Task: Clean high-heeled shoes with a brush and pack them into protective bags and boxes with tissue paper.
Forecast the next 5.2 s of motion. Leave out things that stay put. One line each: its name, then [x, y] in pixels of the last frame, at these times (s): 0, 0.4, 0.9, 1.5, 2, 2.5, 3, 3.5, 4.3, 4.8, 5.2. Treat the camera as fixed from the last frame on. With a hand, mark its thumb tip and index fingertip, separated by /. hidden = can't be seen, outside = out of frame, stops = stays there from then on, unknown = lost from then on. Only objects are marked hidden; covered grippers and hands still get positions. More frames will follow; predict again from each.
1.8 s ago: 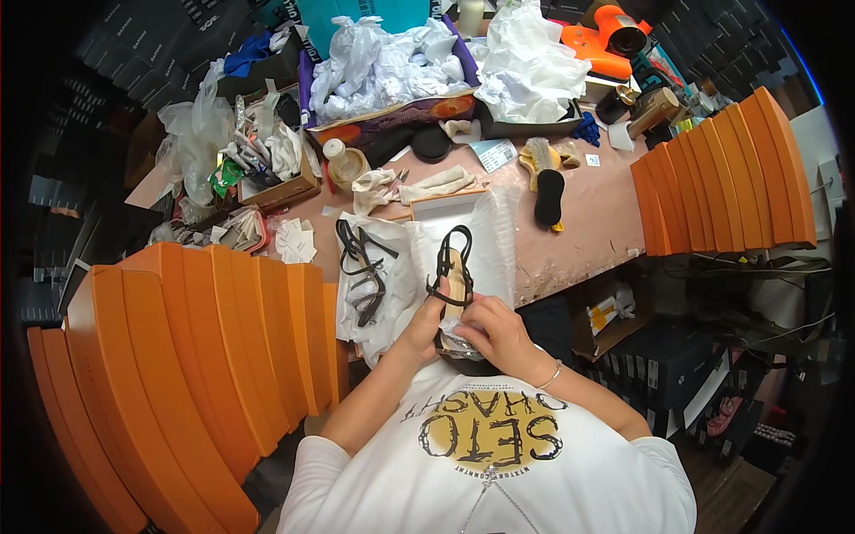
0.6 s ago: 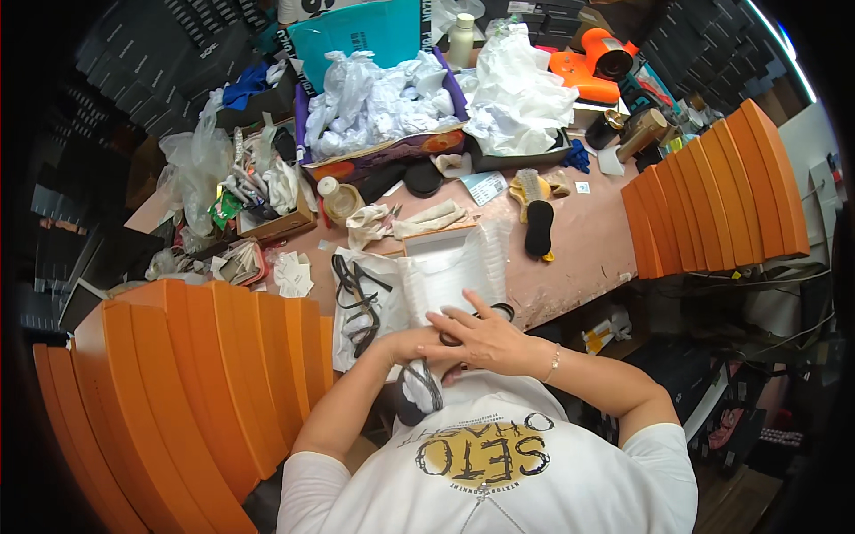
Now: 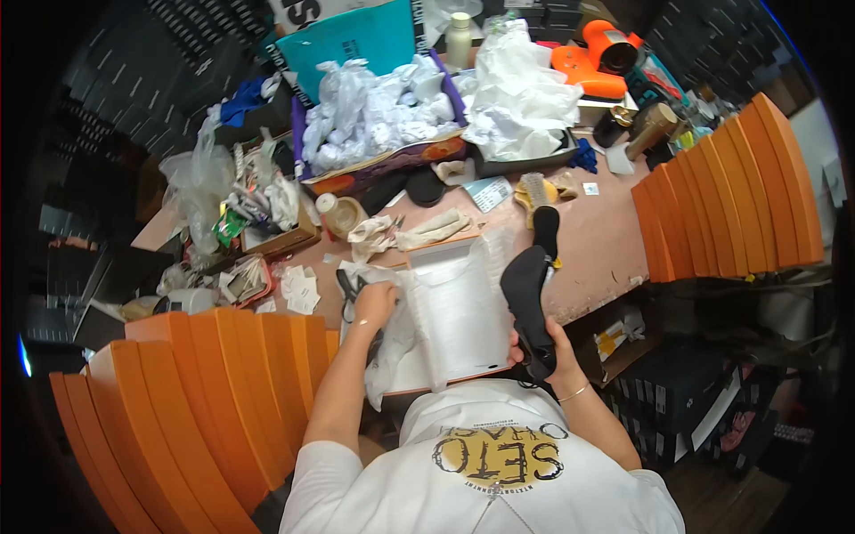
black high-heeled sandal: [529, 304] [516, 316] [522, 322] [493, 350] [494, 343] [498, 344] [515, 341] [535, 359] hidden hidden hidden
black high-heeled sandal: [350, 287] [350, 287] [350, 287] [350, 287] [350, 287] [350, 287] [350, 287] [350, 287] [352, 316] [355, 306] [437, 356]
white dust bag with script logo: [381, 320] [344, 300] [426, 270] [458, 290] [460, 284] [464, 279] [496, 275] [504, 288] [595, 237] [587, 254] [587, 254]
left hand: [388, 290]/[386, 293] [286, 310]/[304, 293] [384, 310]/[371, 308] [430, 339]/[460, 314] [422, 326]/[435, 301] [426, 327]/[442, 296] [466, 320]/[498, 286] [486, 356]/[531, 329] [384, 324]/[366, 323] [367, 295]/[345, 313] [390, 351]/[431, 350]
right hand: [549, 318]/[519, 331] [538, 308]/[511, 325] [542, 319]/[512, 338] [504, 341]/[479, 339] [501, 339]/[485, 324] [523, 334]/[488, 342] [543, 333]/[509, 348] [545, 340]/[516, 345] [569, 282]/[573, 276] [464, 350]/[454, 323] [478, 369]/[439, 352]

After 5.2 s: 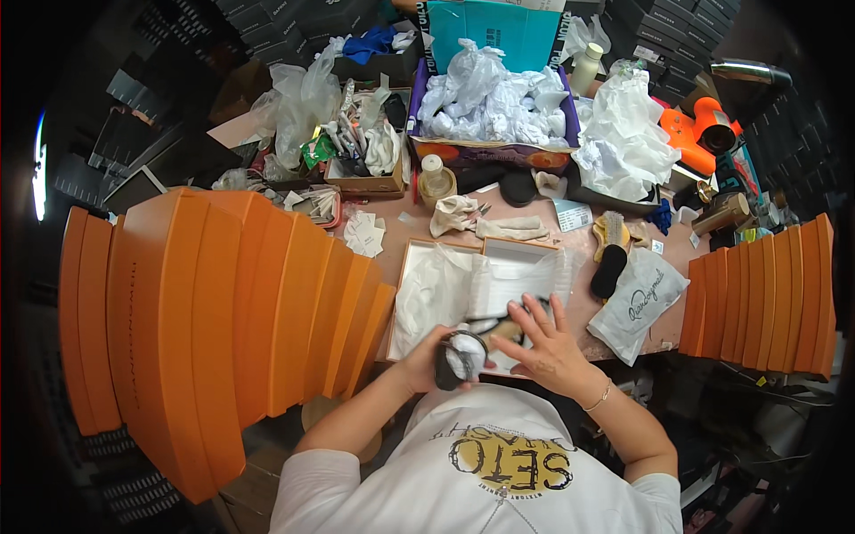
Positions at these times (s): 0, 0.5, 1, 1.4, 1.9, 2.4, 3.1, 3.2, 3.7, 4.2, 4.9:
black high-heeled sandal: [488, 340] [552, 352] [496, 340] [485, 338] [525, 358] hidden hidden hidden hidden hidden hidden
white dust bag with script logo: [430, 294] [435, 310] [450, 275] [448, 291] [477, 301] [549, 308] [552, 301] [572, 304] [517, 314] hidden hidden
white foam wrapping sheet: [518, 283] [518, 283] [518, 283] [518, 283] [518, 283] [518, 283] [518, 283] [518, 283] [507, 303] [523, 317] [539, 309]
left hand: [445, 320]/[483, 333] [436, 258]/[429, 260] [416, 332]/[433, 311] [429, 335]/[447, 301] [476, 366]/[498, 340] [519, 429]/[540, 417] [498, 361]/[493, 336] [475, 370]/[474, 362] [489, 368]/[485, 373] [480, 362]/[475, 346] [512, 340]/[508, 298]
right hand: [520, 366]/[498, 334] [547, 399]/[561, 340] [488, 317]/[465, 322] [516, 331]/[482, 340] [525, 317]/[495, 317] [508, 305]/[497, 283] [535, 329]/[530, 310] [538, 328]/[541, 312] [521, 341]/[537, 308] [518, 340]/[520, 323] [604, 355]/[635, 347]

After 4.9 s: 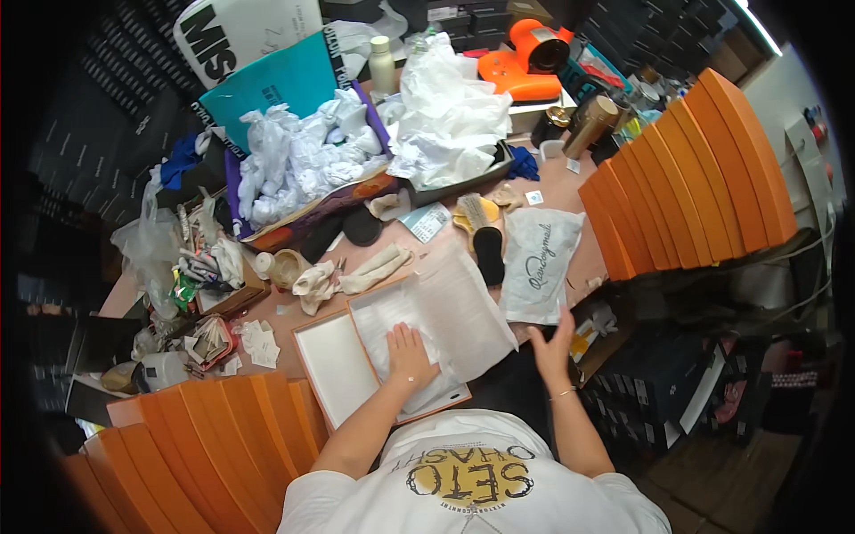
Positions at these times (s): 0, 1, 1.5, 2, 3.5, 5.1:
white dust bag with script logo: [540, 264] [526, 275] [428, 399] [411, 336] [407, 340] hidden
white foam wrapping sheet: [448, 320] [447, 301] [447, 301] [447, 301] [462, 304] hidden
orange shoebox lid: [337, 370] [337, 370] [337, 370] [337, 370] [337, 370] [411, 346]
left hand: [436, 364]/[411, 329] [422, 254]/[453, 271] [402, 395]/[402, 345] [419, 336]/[392, 328] [449, 362]/[416, 335] [397, 394]/[386, 381]
right hand: [529, 334]/[556, 311] [543, 292]/[537, 284] [469, 420]/[456, 381] [458, 317]/[456, 297] [461, 289]/[460, 276] [450, 352]/[454, 337]

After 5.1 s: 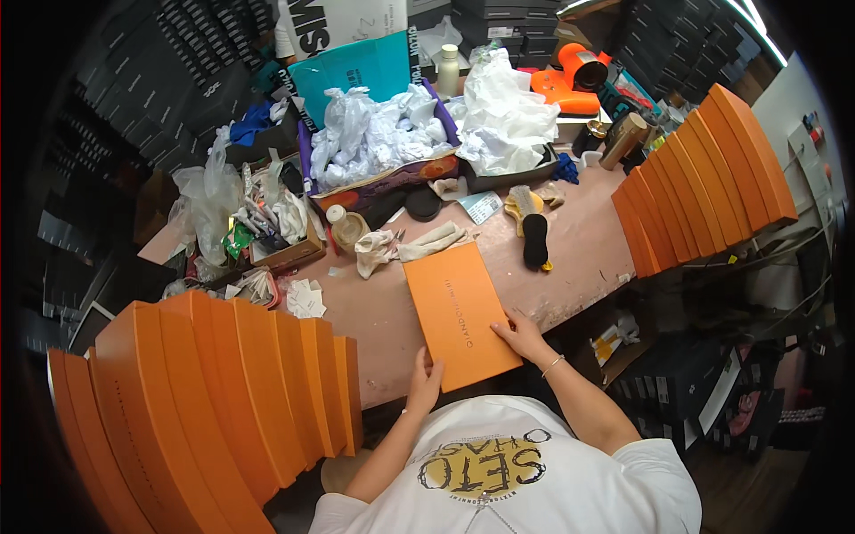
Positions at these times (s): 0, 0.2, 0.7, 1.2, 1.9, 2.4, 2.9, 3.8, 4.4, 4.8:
orange shoebox base: [462, 320] [460, 317] [756, 162] [778, 167] [776, 146] stops
orange shoebox lid: [461, 314] [459, 312] [761, 142] [787, 145] stops
orange shoebox base: [167, 421] [167, 421] [167, 421] [167, 421] [167, 421] [235, 434] [515, 390] [441, 349] [444, 356] [450, 355]
orange shoebox lid: [134, 421] [134, 421] [134, 421] [134, 421] [134, 421] [186, 414] [503, 361] [420, 320] [418, 330] [433, 319]
left hand: [441, 359]/[429, 349] [435, 356]/[437, 349] [722, 191]/[712, 175] [783, 169]/[757, 158] outside/[442, 531] outside/[175, 498] [546, 376]/[524, 317] [389, 320]/[416, 320] [382, 332]/[411, 329] [384, 328]/[422, 327]
right hand: [497, 324]/[500, 313] [490, 335]/[490, 319] [788, 270]/[802, 226] [822, 200]/[802, 182] [476, 429]/[434, 430] [223, 424]/[211, 356] [493, 357]/[481, 333] [467, 327]/[463, 296] [465, 332]/[458, 300] [486, 330]/[480, 299]

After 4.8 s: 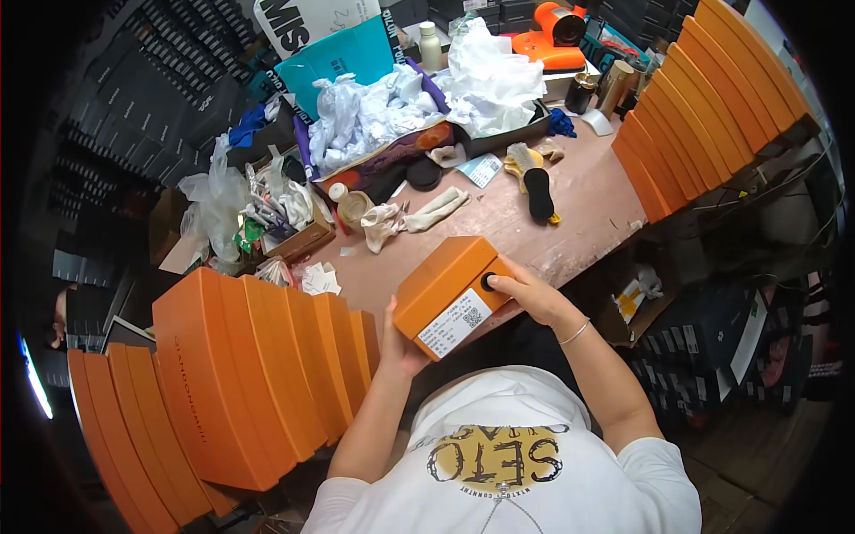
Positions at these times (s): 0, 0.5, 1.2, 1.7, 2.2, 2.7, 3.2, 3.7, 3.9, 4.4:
orange shoebox base: [454, 304] [466, 287] [465, 249] stops
orange shoebox lid: [438, 278] [458, 271] [393, 314] stops
white dust bag with script logo: hidden hidden [448, 256] [448, 252] [468, 250] [402, 271] [428, 294] [481, 304] [400, 290] [381, 295]
beige high-heeled sandal: hidden hidden hidden hidden hidden hidden [405, 237] [521, 226] [521, 222] [463, 291]
white tissue paper wad: hidden hidden hidden hidden hidden hidden hidden hidden [505, 223] [457, 314]
left hand: [392, 294]/[431, 291] [425, 301]/[438, 292] [408, 311]/[393, 293] [464, 300]/[467, 276] [466, 310]/[459, 305] [432, 303]/[454, 282] [439, 338]/[438, 319] [444, 362]/[447, 346] [352, 340]/[352, 329] [433, 298]/[460, 289]
right hand: [491, 280]/[483, 253] [528, 276]/[510, 263] [478, 305]/[469, 269] [503, 278]/[499, 270] [506, 261]/[510, 243] [478, 297]/[471, 273] [486, 355]/[481, 348] [521, 228]/[515, 241] [571, 187]/[557, 197] [477, 211]/[475, 217]

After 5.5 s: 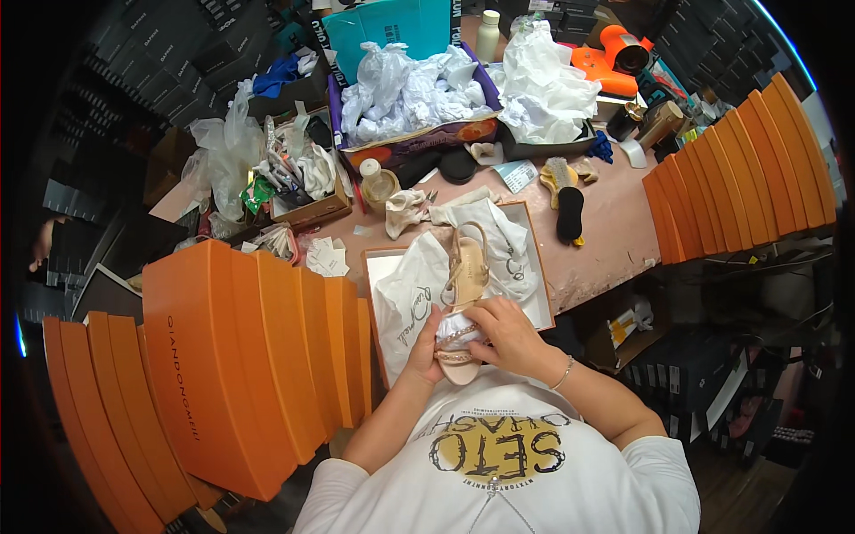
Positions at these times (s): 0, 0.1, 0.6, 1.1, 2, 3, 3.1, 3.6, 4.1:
white dust bag with script logo: [501, 251] [501, 251] [501, 251] [501, 251] [473, 286] [540, 287] [532, 292] [504, 243] [504, 243]
beige high-heeled sandal: [464, 300] [457, 297] [454, 306] [427, 298] [428, 272] stops
beige high-heeled sandal: hidden hidden hidden hidden hidden [594, 331] [592, 332] [577, 268] [500, 276]
white tissue paper wad: [457, 330] [456, 319] [476, 311] hidden hidden hidden hidden hidden hidden
white tissue paper wad: hidden hidden hidden hidden hidden hidden hidden [557, 258] [490, 311]
left hand: [431, 304]/[466, 305] [429, 307]/[465, 304] [426, 311]/[457, 306] [422, 306]/[416, 296] [394, 260]/[422, 252] [461, 229]/[476, 228] [469, 242]/[483, 241] [516, 283]/[516, 288] [466, 283]/[495, 279]
right hand: [473, 344]/[469, 313] [468, 338]/[470, 307] [482, 317]/[485, 296] [456, 181]/[463, 167] [544, 255]/[538, 249] [594, 303]/[584, 289] [593, 302]/[579, 292] [622, 278]/[611, 282] [525, 318]/[514, 293]

